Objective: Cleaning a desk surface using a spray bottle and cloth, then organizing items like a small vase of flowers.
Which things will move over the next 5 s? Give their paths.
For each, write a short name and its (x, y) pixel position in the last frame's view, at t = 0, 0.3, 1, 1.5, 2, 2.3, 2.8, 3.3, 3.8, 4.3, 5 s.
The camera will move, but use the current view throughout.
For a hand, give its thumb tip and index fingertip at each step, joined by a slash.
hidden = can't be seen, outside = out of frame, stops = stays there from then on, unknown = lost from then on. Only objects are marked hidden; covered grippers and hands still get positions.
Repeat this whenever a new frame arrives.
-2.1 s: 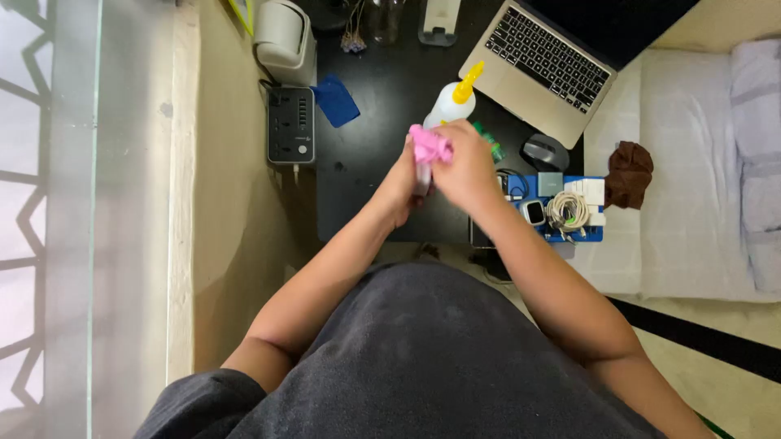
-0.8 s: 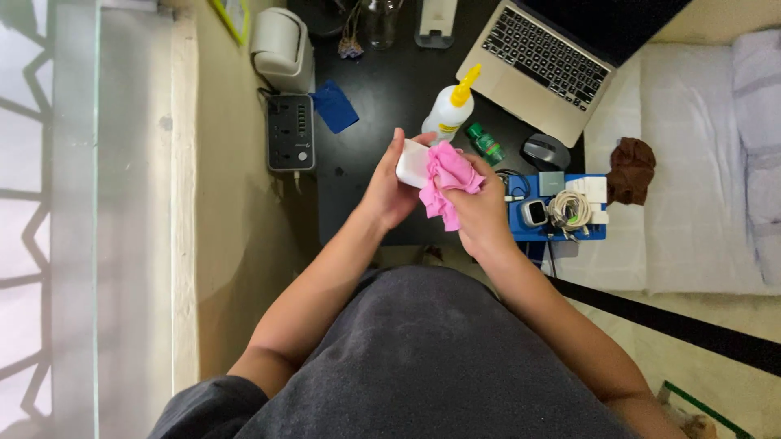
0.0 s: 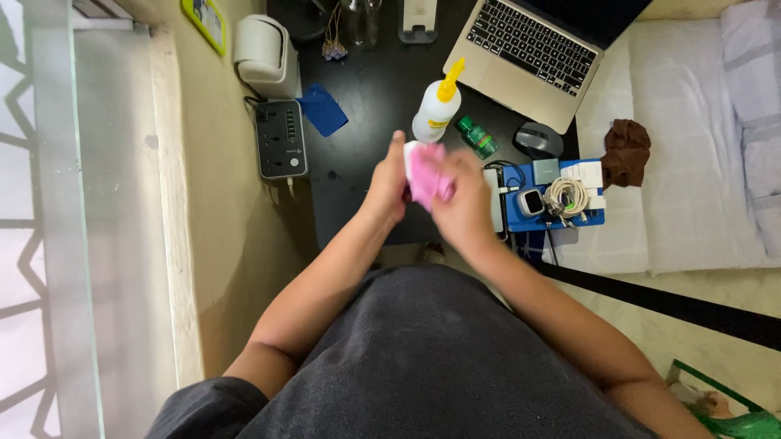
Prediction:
pink cloth: (428, 174) (412, 197) (424, 186) (420, 188) (586, 241) (586, 259) (556, 256) (563, 246) (465, 202) (358, 200) (314, 206)
white square power adapter: (412, 159) (407, 156) (406, 168) (407, 157) (521, 178) (515, 169) (551, 167) (549, 168) (539, 172) stops
white spray bottle with yellow nozzle: (437, 107) (437, 107) (437, 107) (437, 107) (437, 107) (437, 107) (437, 107) (437, 107) (437, 107) (437, 107) (426, 220)
left hand: (398, 133)/(427, 153) (393, 137)/(416, 154) (390, 130)/(435, 159) (381, 133)/(425, 150) (526, 186)/(527, 163) (514, 183)/(513, 155) (542, 180)/(552, 150) (542, 184)/(550, 151) (441, 182)/(434, 172) (366, 209)/(352, 193) (322, 215)/(306, 200)
right hand: (422, 192)/(420, 154) (431, 211)/(409, 185) (420, 207)/(415, 191) (425, 211)/(411, 191) (584, 234)/(596, 215) (585, 252)/(595, 237) (554, 249)/(558, 234) (559, 240)/(561, 222) (463, 198)/(460, 185) (436, 122)/(491, 62) (398, 167)/(391, 181)

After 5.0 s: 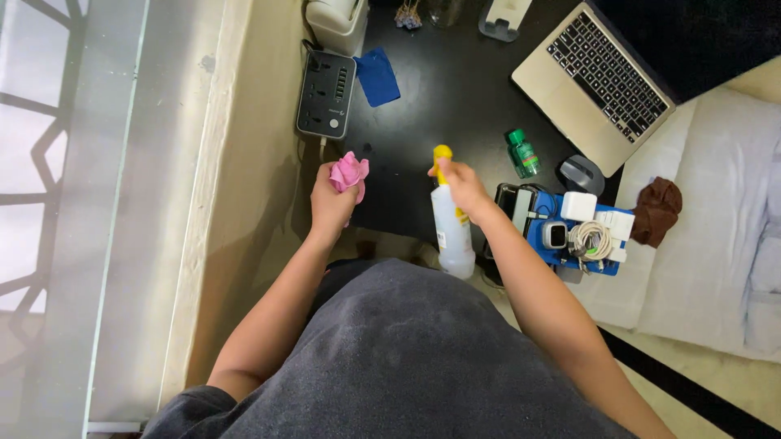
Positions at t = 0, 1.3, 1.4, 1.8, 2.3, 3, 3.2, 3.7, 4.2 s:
pink cloth: (349, 174) (342, 158) (348, 149) (341, 142) (345, 137) (359, 123) (358, 124) (343, 129) (329, 132)
white spray bottle with yellow nozzle: (451, 219) (473, 216) (472, 203) (462, 220) (463, 239) (454, 187) (461, 180) (475, 188) (490, 37)
left hand: (354, 186)/(341, 165) (347, 168)/(335, 151) (353, 159)/(341, 141) (349, 149)/(334, 133) (351, 146)/(339, 126) (366, 128)/(352, 108) (365, 129)/(352, 109) (350, 136)/(338, 114) (334, 141)/(324, 117)
right hand: (445, 159)/(432, 170) (478, 152)/(466, 170) (481, 135)/(467, 160) (461, 160)/(453, 174) (454, 188)/(452, 197) (463, 117)/(452, 133) (464, 111)/(455, 126) (497, 140)/(497, 121) (505, 12)/outside

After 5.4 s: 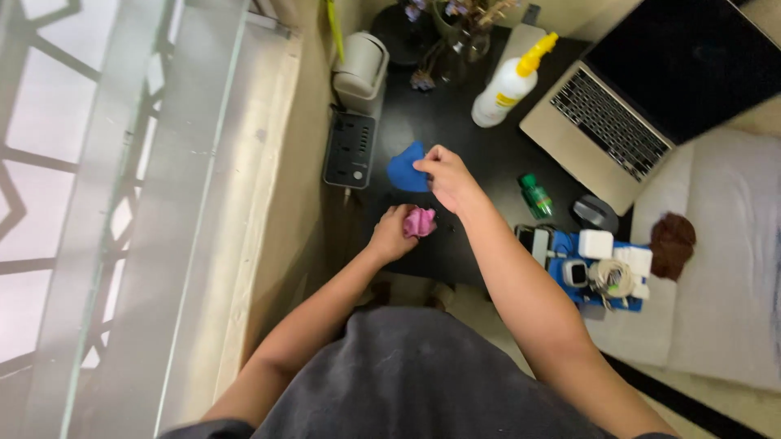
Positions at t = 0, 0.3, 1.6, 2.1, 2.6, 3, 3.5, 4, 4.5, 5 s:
pink cloth: (419, 222) (421, 257) stops
small blue cloth: (409, 169) (463, 212) (476, 200) (489, 195) (507, 207) (485, 188) (524, 228) (548, 234) (517, 213) (524, 226)
left hand: (415, 239)/(414, 207) (434, 230)/(429, 217) (443, 193)/(429, 194) (446, 182)/(443, 167) (470, 183)/(465, 176) (451, 153)/(445, 155) (486, 215)/(496, 192) (490, 238)/(507, 200) (492, 192)/(491, 184) (482, 183)/(485, 189)
right hand: (415, 162)/(425, 163) (467, 207)/(475, 193) (496, 186)/(500, 177) (504, 201)/(502, 177) (463, 210)/(469, 170) (497, 177)/(495, 175) (517, 184)/(514, 186) (516, 200)/(517, 188) (511, 191)/(500, 192) (511, 208)/(510, 213)

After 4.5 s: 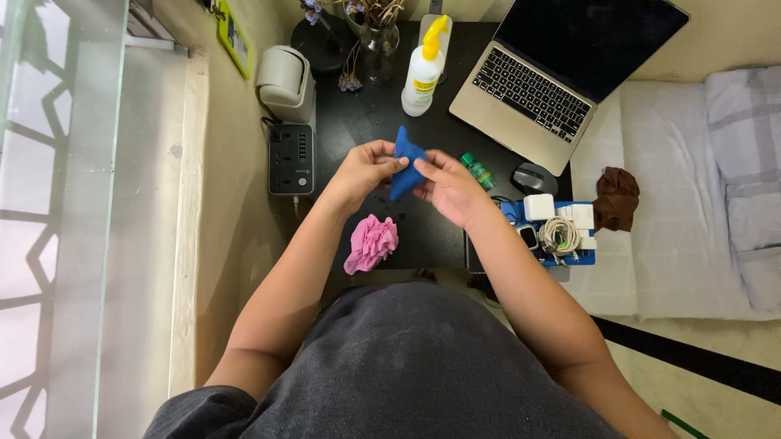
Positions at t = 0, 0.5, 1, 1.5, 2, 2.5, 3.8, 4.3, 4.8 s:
small blue cloth: (406, 165) (412, 174) (440, 190) (493, 251) (505, 236) (518, 220) stops
left hand: (405, 160)/(405, 154) (396, 155)/(402, 160) (431, 184)/(419, 173) (482, 254)/(479, 245) (485, 252)/(481, 242) (466, 191)/(457, 173) outside unknown
right hand: (424, 157)/(415, 161) (428, 174)/(425, 177) (445, 186)/(444, 186) (497, 248)/(505, 246) (501, 218)/(507, 210) (463, 172)/(475, 144) unknown

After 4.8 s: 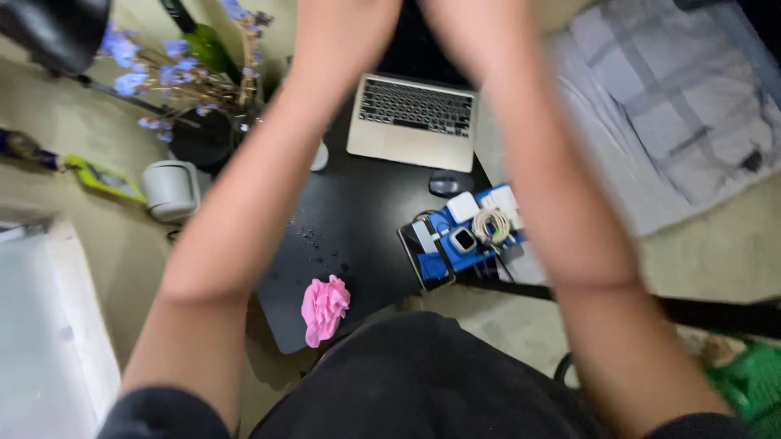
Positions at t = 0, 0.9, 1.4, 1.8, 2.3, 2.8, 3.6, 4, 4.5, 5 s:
brown cloth: (534, 168) (534, 168) (534, 168) (534, 168) (534, 168) (534, 168) (610, 128) (603, 188) (640, 309) (459, 286)
left hand: (376, 16)/outside (462, 203)/(468, 173) (600, 296)/(603, 262) (740, 344)/(730, 307) (773, 294)/(752, 264) (709, 235)/(678, 217) (621, 143)/(608, 124) (608, 194)/(604, 189) (637, 317)/(628, 312) (454, 327)/(442, 313)
right hand: (400, 6)/outside (530, 243)/(544, 229) (663, 348)/(680, 333) outside outside (715, 231)/(711, 224) (625, 132)/(637, 113) (611, 187)/(616, 172) (665, 306)/(648, 284) (503, 281)/(487, 284)

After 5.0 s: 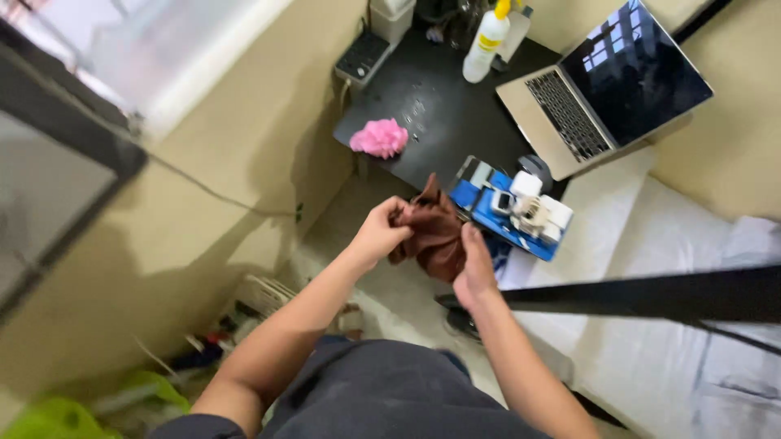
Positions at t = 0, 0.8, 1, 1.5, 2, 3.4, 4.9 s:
pink cloth: (379, 138) (379, 138) (379, 138) (379, 138) (379, 138) (379, 138) (340, 173)
brown cloth: (432, 232) (378, 145) (381, 143) (387, 142) (395, 136) (389, 135) (387, 149)
left hand: (410, 232)/(412, 216) (355, 129)/(356, 123) (355, 127)/(356, 120) (358, 120)/(358, 118) (375, 135)/(386, 131) (376, 108)/(382, 121) (337, 183)/(338, 156)
right hand: (465, 222)/(453, 221) (389, 127)/(398, 129) (397, 120)/(406, 122) (403, 116)/(413, 115) (399, 99)/(406, 96) (393, 109)/(390, 109) (363, 141)/(395, 125)

